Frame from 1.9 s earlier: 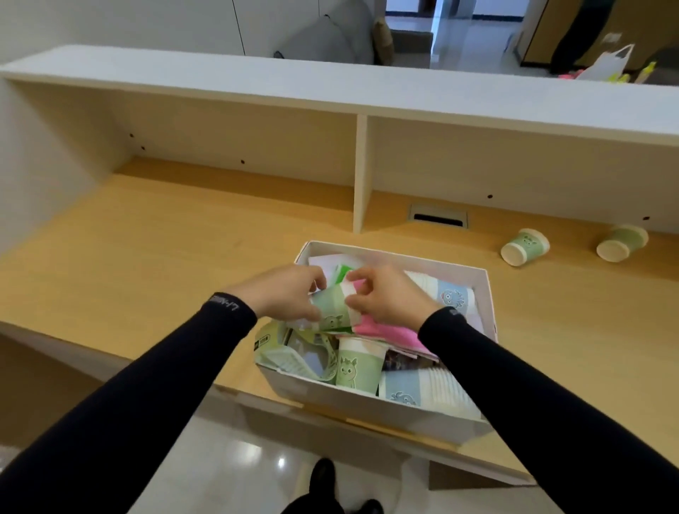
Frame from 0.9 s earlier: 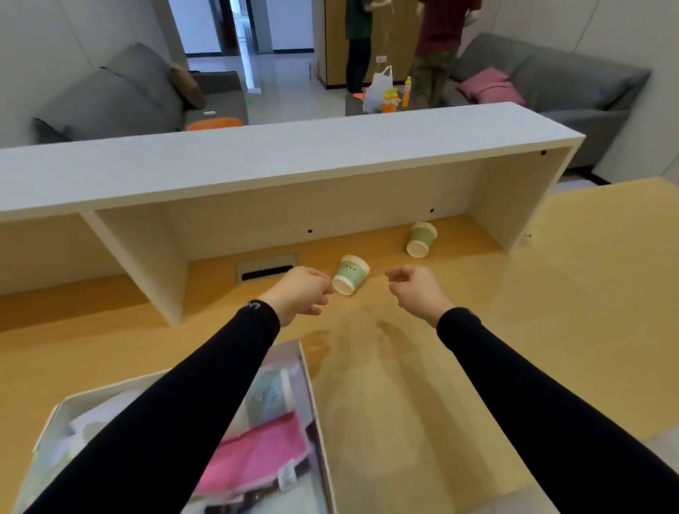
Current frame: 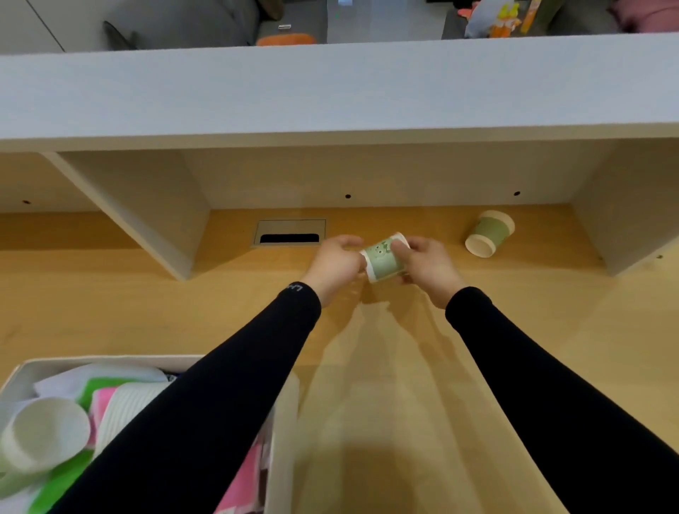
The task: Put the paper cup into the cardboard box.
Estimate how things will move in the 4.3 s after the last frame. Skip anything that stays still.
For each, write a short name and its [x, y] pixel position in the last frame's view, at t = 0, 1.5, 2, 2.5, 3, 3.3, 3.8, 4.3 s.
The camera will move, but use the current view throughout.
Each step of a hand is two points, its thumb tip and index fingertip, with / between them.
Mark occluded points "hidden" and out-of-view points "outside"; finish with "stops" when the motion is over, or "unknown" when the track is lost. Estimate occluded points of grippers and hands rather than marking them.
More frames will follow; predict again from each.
green and white paper cup: [384, 259] [18, 502] stops
green and white paper cup: [489, 233] [489, 233] [489, 233] [489, 233] [488, 230] [486, 232] [358, 229] [104, 437]
left hand: [361, 262]/[362, 243] [32, 438]/[42, 425] [392, 303]/[396, 294] [487, 267]/[477, 255] [514, 242]/[518, 234] [483, 231]/[471, 211] [322, 222]/[329, 212] [0, 449]/outside
right hand: [393, 242]/[387, 245] [79, 408]/[103, 420] [453, 292]/[448, 290] [541, 249]/[529, 239] [516, 229]/[511, 220] [516, 217]/[502, 222] [393, 204]/[376, 233] [77, 461]/[99, 495]

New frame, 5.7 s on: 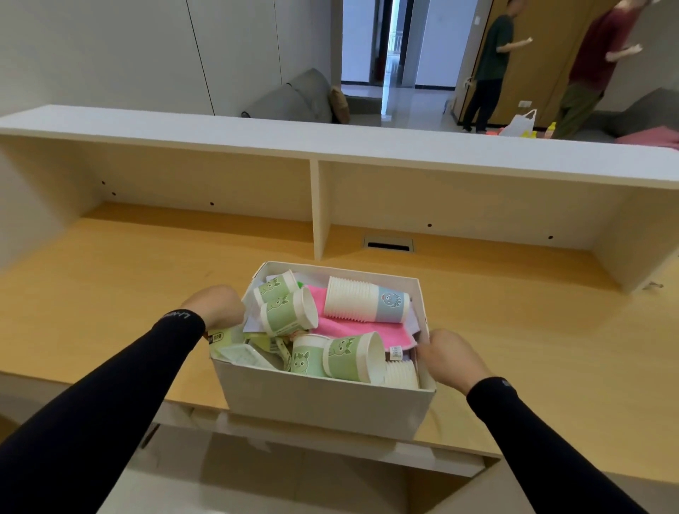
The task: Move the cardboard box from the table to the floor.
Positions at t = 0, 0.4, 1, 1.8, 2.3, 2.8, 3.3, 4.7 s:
white cardboard box: [329, 355] [311, 313] [292, 253] [246, 320] [162, 399] [140, 493] [187, 492] [244, 439]
right hand: [424, 341]/[425, 357] [381, 302]/[384, 320] [323, 255]/[328, 273] outside outside outside outside [234, 496]/[228, 495]

